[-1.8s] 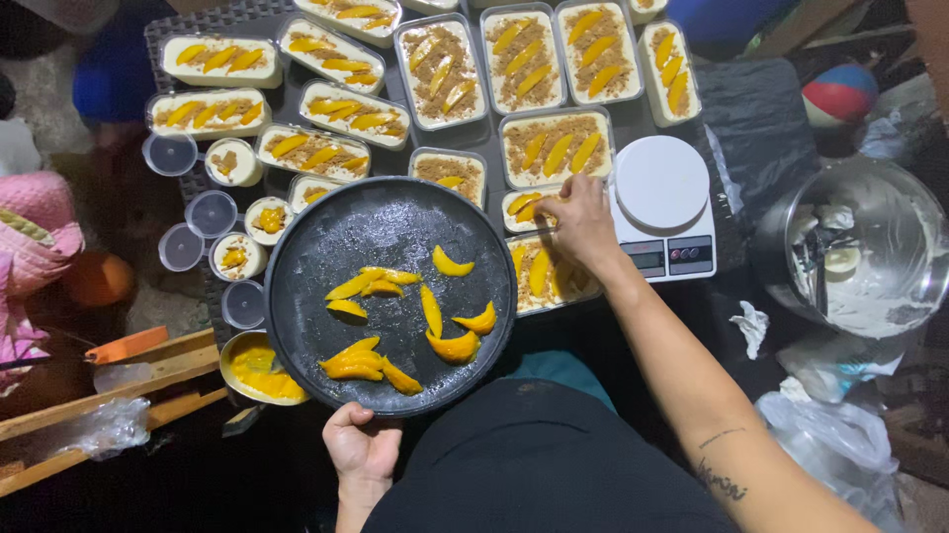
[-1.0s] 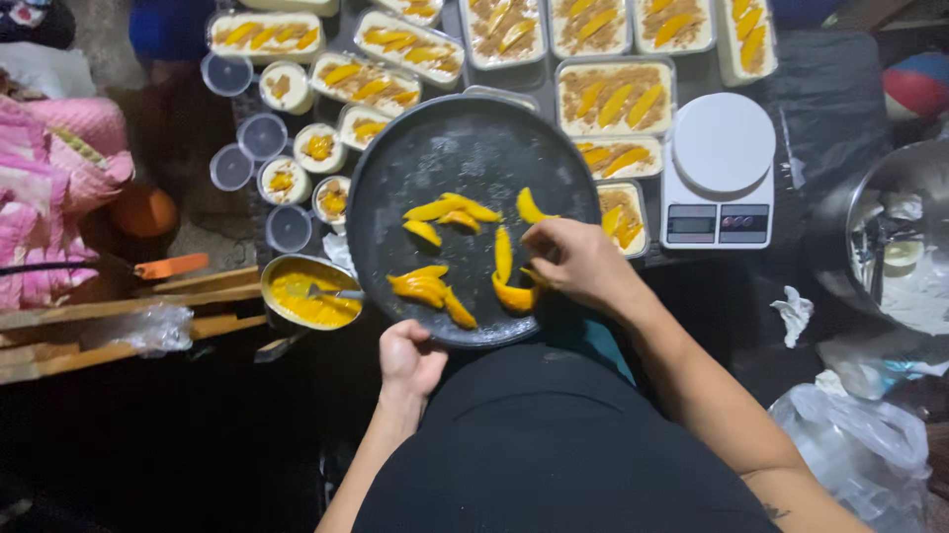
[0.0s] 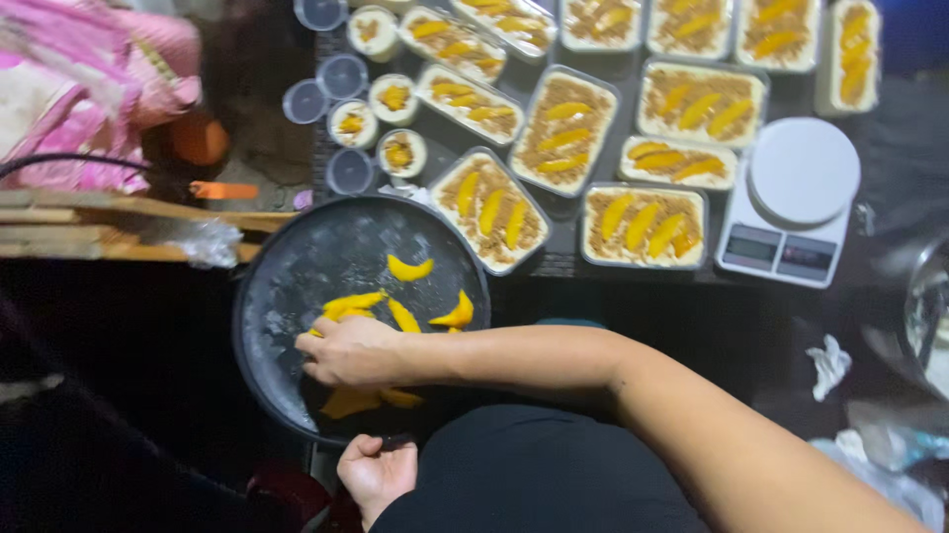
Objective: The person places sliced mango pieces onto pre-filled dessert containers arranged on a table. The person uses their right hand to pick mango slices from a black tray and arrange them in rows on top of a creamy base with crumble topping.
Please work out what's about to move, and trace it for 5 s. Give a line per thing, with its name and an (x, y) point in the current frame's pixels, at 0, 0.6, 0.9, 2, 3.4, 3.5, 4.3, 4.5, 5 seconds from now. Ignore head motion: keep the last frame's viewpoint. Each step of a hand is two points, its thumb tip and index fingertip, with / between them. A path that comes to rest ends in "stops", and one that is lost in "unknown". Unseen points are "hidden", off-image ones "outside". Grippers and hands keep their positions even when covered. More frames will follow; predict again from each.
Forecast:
round black tray: (363, 318) (428, 289) (460, 262) (377, 211) (444, 207) (429, 205) (453, 227) (455, 234) (488, 243)
small mango slice: hidden hidden (475, 261) (567, 98) hidden hidden hidden hidden hidden
long mango slice: (403, 315) hidden hidden (422, 220) (473, 217) (458, 220) (471, 233) (475, 238) (486, 249)
crescent mango slice: (409, 269) (483, 257) (507, 226) (428, 170) (498, 184) (487, 184) (513, 201) (509, 203) (551, 229)
pointed curved mango slice: (457, 312) (522, 304) (510, 283) (471, 218) hidden hidden (538, 261) (536, 258) hidden
left hand: (371, 440)/(368, 420) (406, 405)/(411, 376) (421, 374)/(426, 345) (383, 319)/(374, 285) (437, 320)/(435, 307) (432, 327)/(429, 309) (415, 331)/(423, 294) (414, 331)/(422, 293) (430, 341)/(439, 318)
right hand: (330, 374)/(322, 363) (398, 321)/(398, 310) (482, 270)/(477, 270) (572, 94)/(578, 88) (470, 233)/(470, 205) (462, 237)/(453, 212) (498, 344)/(486, 320) (491, 345)/(483, 329) (506, 271)/(502, 260)

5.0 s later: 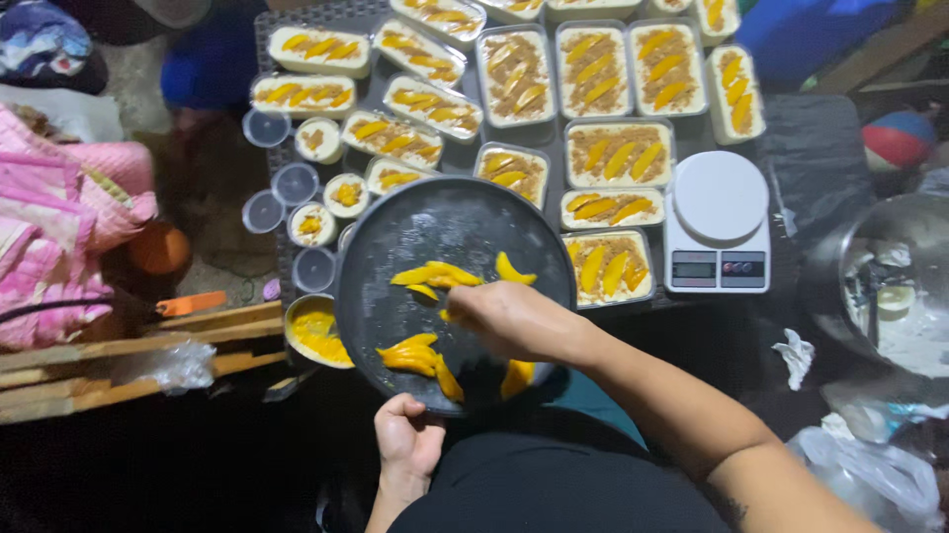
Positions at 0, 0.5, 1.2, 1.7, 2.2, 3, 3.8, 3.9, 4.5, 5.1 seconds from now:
round black tray: (455, 296) (517, 265) (434, 234) (458, 219) (459, 227) (455, 232) (455, 230) (460, 228) (499, 227) (444, 265)
long mango slice: (446, 314) (560, 269) (584, 209) (600, 168) (623, 80) (541, 39) (553, 28) stops
crescent mango slice: (512, 271) (570, 242) (481, 203) (504, 187) (506, 193) (497, 194) (497, 192) (503, 190) (553, 186) (490, 306)
pointed curved mango slice: hidden hidden (516, 246) (541, 235) (541, 239) (538, 234) (537, 233) (542, 231) (578, 262) (524, 282)
left hand: (416, 403)/(422, 377) (464, 358)/(472, 341) (442, 340)/(424, 301) (455, 323)/(445, 292) (456, 325)/(449, 296) (465, 325)/(448, 303) (464, 322)/(451, 300) (465, 320)/(455, 297) (475, 333)/(479, 315) (420, 365)/(422, 338)
right hand: (470, 330)/(465, 320) (571, 281)/(560, 273) (554, 250)/(550, 241) (615, 175)/(604, 166) (624, 89)/(623, 83) (549, 43)/(550, 35) (598, 17)/(579, 18) (618, 28)/(598, 22) (561, 195)/(561, 167) (483, 352)/(477, 336)

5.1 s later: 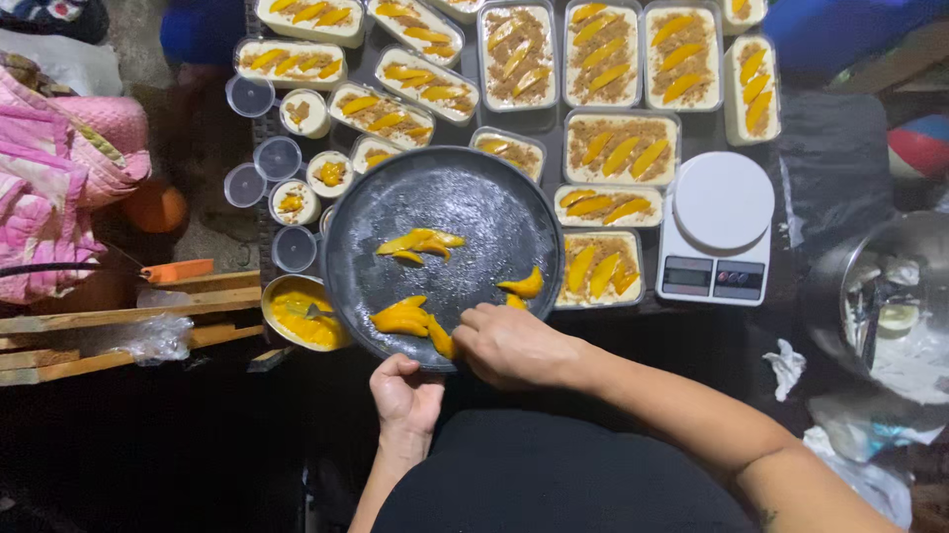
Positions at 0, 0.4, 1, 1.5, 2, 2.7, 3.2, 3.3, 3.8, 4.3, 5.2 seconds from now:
round black tray: (442, 259) (414, 291) (393, 295) (368, 292) (348, 384) (373, 402) (457, 314) (469, 305) (445, 288) (418, 239) (423, 223)
crescent mango slice: (486, 311) (431, 401) hidden hidden (562, 283) (516, 280) (660, 239) (686, 225) (683, 183) (554, 44) outside
pointed curved mango slice: (523, 284) (500, 312) (496, 313) (465, 307) (437, 346) (464, 365) (550, 320) (560, 314) (540, 291) (505, 261) (506, 241)
left hand: (410, 362)/(414, 333) (388, 403)/(391, 366) (376, 418)/(375, 373) (369, 417)/(360, 362) (396, 488)/(372, 450) (432, 513)/(400, 470) (470, 434)/(452, 386) (477, 423)/(458, 376) (463, 404)/(439, 358) (402, 350)/(399, 315) (401, 319)/(398, 293)
right hand: (474, 361)/(469, 344) (458, 410)/(429, 385) (420, 368)/(407, 357) (578, 279)/(583, 265) (566, 276)/(560, 260) (528, 261)/(519, 253) (657, 238)/(645, 228) (678, 227)/(669, 216) (668, 191)/(665, 181) (570, 70)/(569, 60) (503, 28)/(504, 24)

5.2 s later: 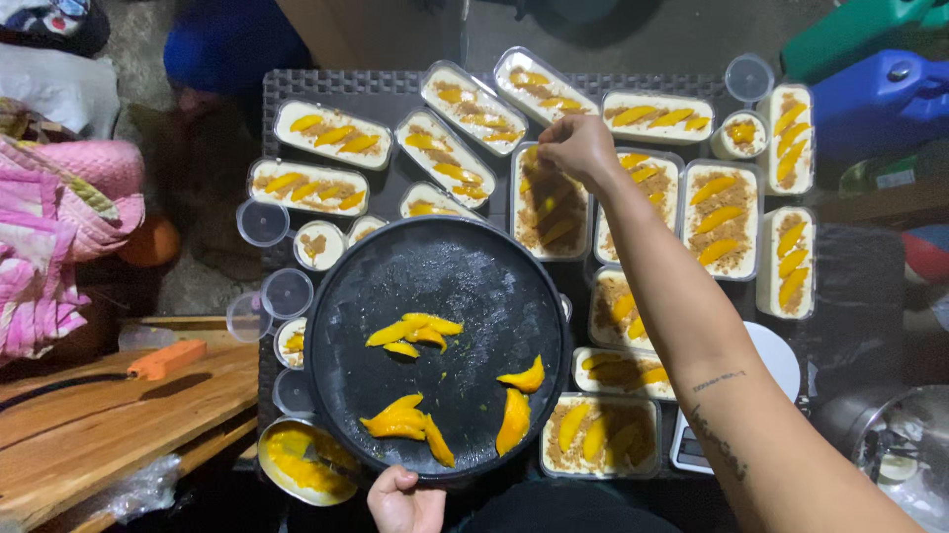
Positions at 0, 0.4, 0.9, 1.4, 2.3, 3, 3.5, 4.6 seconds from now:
round black tray: (437, 348) (436, 349) (432, 352) (429, 353) (432, 362) (498, 319) (561, 323) (516, 320)
pointed curved mango slice: (525, 378) (526, 377) (520, 377) (518, 377) (521, 386) (574, 366) (631, 401) (608, 379)
left hand: (409, 476)/(405, 421) (407, 478)/(402, 419) (404, 480)/(396, 424) (404, 483)/(395, 424) (410, 494)/(399, 435) (458, 436)/(463, 404) (498, 435)/(508, 415) (483, 438)/(485, 410)
right hand: (542, 152)/(543, 146) (530, 156)/(529, 150) (539, 151)/(539, 141) (555, 146)/(546, 140) (558, 174)/(532, 170) (576, 343)/(576, 332) (641, 411)/(639, 390) (664, 342)/(651, 321)

